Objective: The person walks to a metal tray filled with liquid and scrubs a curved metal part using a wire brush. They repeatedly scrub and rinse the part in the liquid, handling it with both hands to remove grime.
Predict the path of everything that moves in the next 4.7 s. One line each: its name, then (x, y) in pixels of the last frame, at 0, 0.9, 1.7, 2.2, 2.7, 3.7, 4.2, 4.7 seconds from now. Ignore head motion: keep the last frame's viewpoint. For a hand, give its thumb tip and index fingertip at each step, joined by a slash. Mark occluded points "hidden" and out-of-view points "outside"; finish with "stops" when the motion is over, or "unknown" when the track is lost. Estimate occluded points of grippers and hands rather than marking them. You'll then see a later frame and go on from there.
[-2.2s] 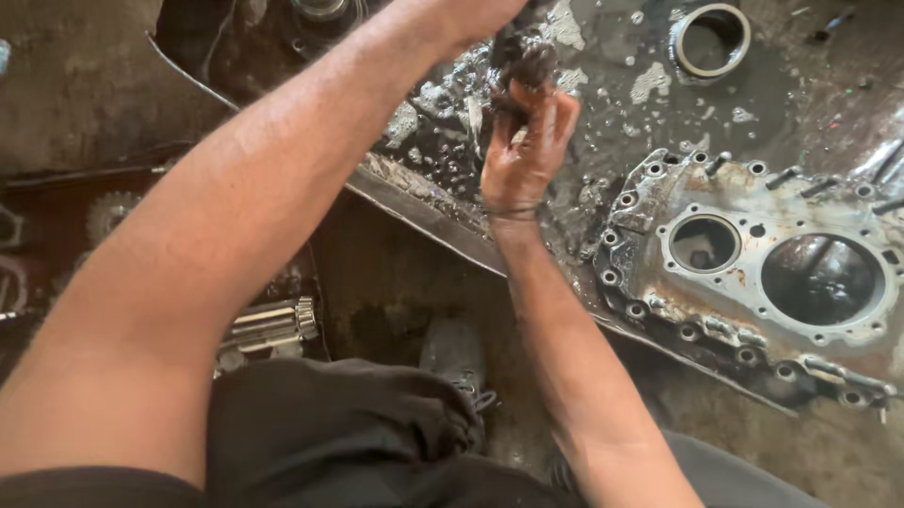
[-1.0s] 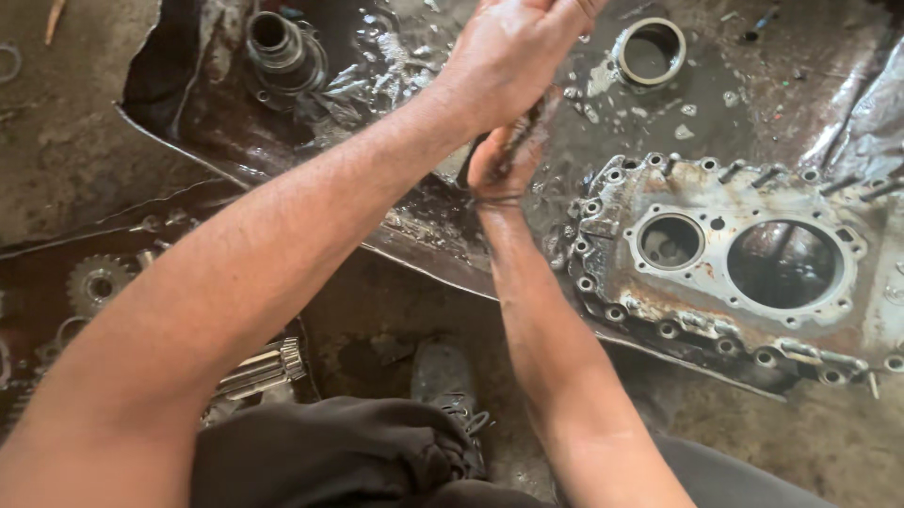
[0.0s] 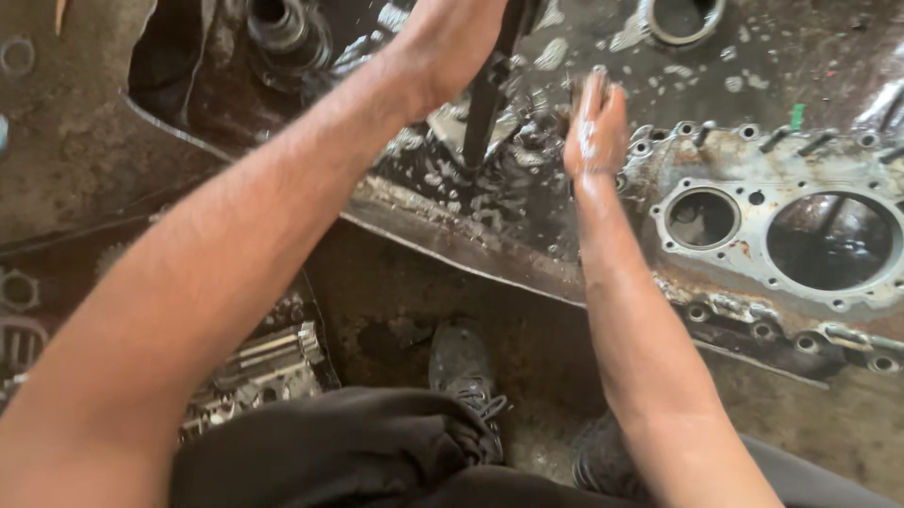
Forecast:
curved metal shift fork on a shaft: (482, 116) (474, 141) (488, 175) (457, 143) (439, 148) hidden (441, 129) (399, 150)
dark wet scrubbing wad: (534, 49) outside (548, 57) (535, 107) (578, 155) hidden (395, 150) (555, 81)
left hand: outside/(501, 8) outside outside outside outside outside outside outside
right hand: (586, 69)/(582, 87) outside (530, 31)/outside (573, 88)/(590, 51) (556, 190)/(552, 180) (438, 136)/(429, 109) (425, 145)/(427, 114) (598, 70)/(578, 55)

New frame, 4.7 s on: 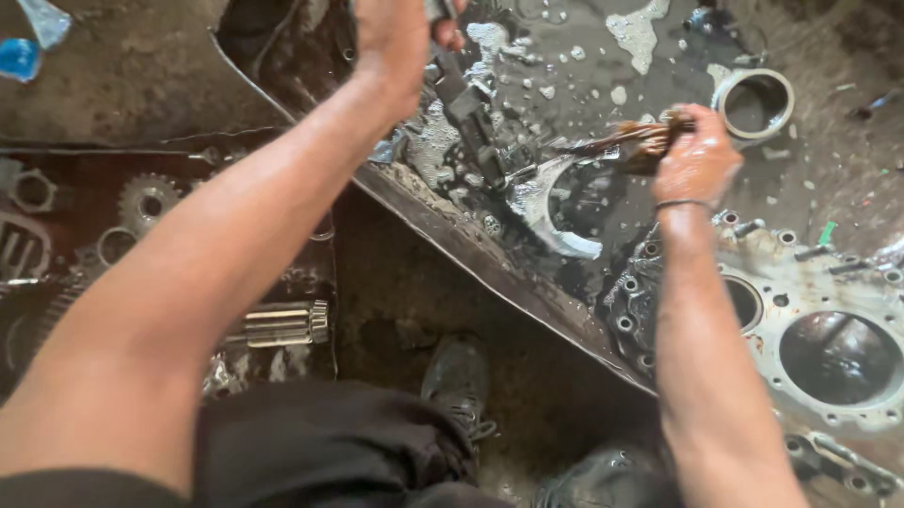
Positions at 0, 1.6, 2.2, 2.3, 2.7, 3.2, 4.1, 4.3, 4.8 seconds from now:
curved metal shift fork on a shaft: (490, 162) (489, 172) (510, 145) (591, 130) outside (651, 26) (674, 9) (702, 32) (665, 64)
dark wet scrubbing wad: (650, 141) (666, 180) (789, 176) (789, 176) (789, 176) (789, 176) (873, 45) outside outside
left hand: outside outside (343, 22)/(374, 46) (386, 48)/(430, 87) outside (620, 75)/(610, 24) outside outside (658, 53)/outside
right hand: (681, 140)/(667, 120) (658, 186)/(661, 159) (681, 101)/(642, 132) (722, 52)/(693, 97) (582, 160)/(652, 179) (763, 115)/(793, 87) (862, 81)/(880, 38) outside outside

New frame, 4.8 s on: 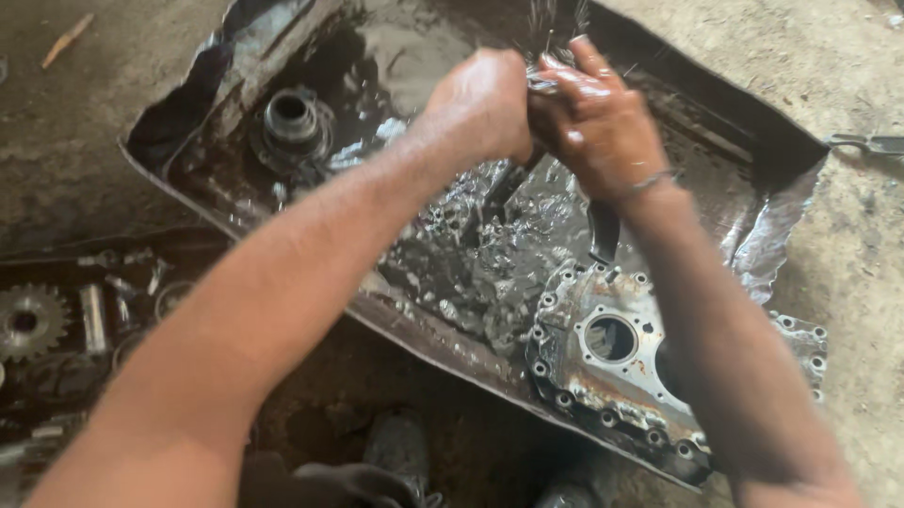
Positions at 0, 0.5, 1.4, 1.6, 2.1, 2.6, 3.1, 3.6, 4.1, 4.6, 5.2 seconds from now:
curved metal shift fork on a shaft: (523, 162) (545, 168) (532, 129) (526, 136) (510, 111) (536, 106) (537, 137) (573, 130) (575, 146) (570, 131) (540, 142)
dark wet scrubbing wad: (551, 96) (567, 129) (584, 198) (579, 157) (606, 193) (654, 147) (511, 231) (561, 247) (579, 63) (606, 195) (597, 211)
left hand: (516, 156)/(499, 111) (516, 157)/(510, 120) (483, 134)/(468, 104) (489, 137)/(482, 107) (465, 116)/(461, 92) (540, 85)/(540, 60) (524, 98)/(513, 71) (575, 92)/(556, 80) (570, 55)/(554, 112) (550, 50)/(547, 103) (514, 54)/(539, 101)
right hand: (550, 90)/(546, 64) (572, 136)/(559, 111) (593, 221)/(579, 189) (581, 161)/(583, 130) (600, 191)/(601, 175) (640, 135)/(633, 140) (512, 243)/(513, 226) (581, 253)/(577, 235) (592, 85)/(591, 51) (662, 209)/(633, 209) (645, 231)/(610, 221)

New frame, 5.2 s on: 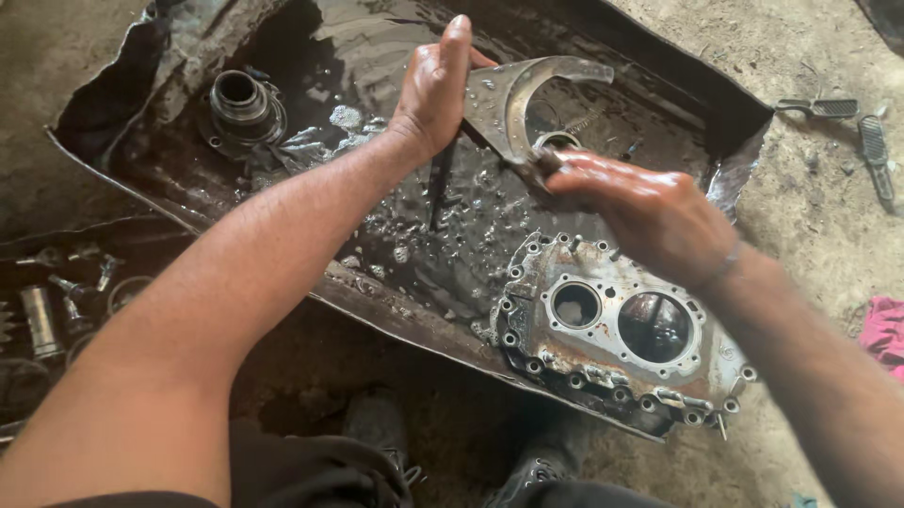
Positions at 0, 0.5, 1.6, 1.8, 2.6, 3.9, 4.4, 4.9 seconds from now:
curved metal shift fork on a shaft: (494, 110) (504, 122) (486, 94) (476, 83) (492, 74) (500, 98) (548, 133) (783, 101)
dark wet scrubbing wad: (545, 172) (547, 86) (606, 171) (588, 222) (475, 249) (454, 265) (465, 288) (465, 288)
left hand: (461, 18)/(492, 69) (484, 42)/(497, 78) (447, 7)/(474, 55) (443, 16)/(463, 61) (497, 30)/(513, 60) (484, 57)/(475, 96) (549, 49)/(558, 93) outside
right hand: (596, 193)/(560, 184) (559, 122)/(537, 82) (654, 202)/(606, 180) (590, 231)/(576, 206) (485, 239)/(484, 227) (438, 279)/(450, 261) (451, 211)/(472, 192) (688, 156)/(710, 120)

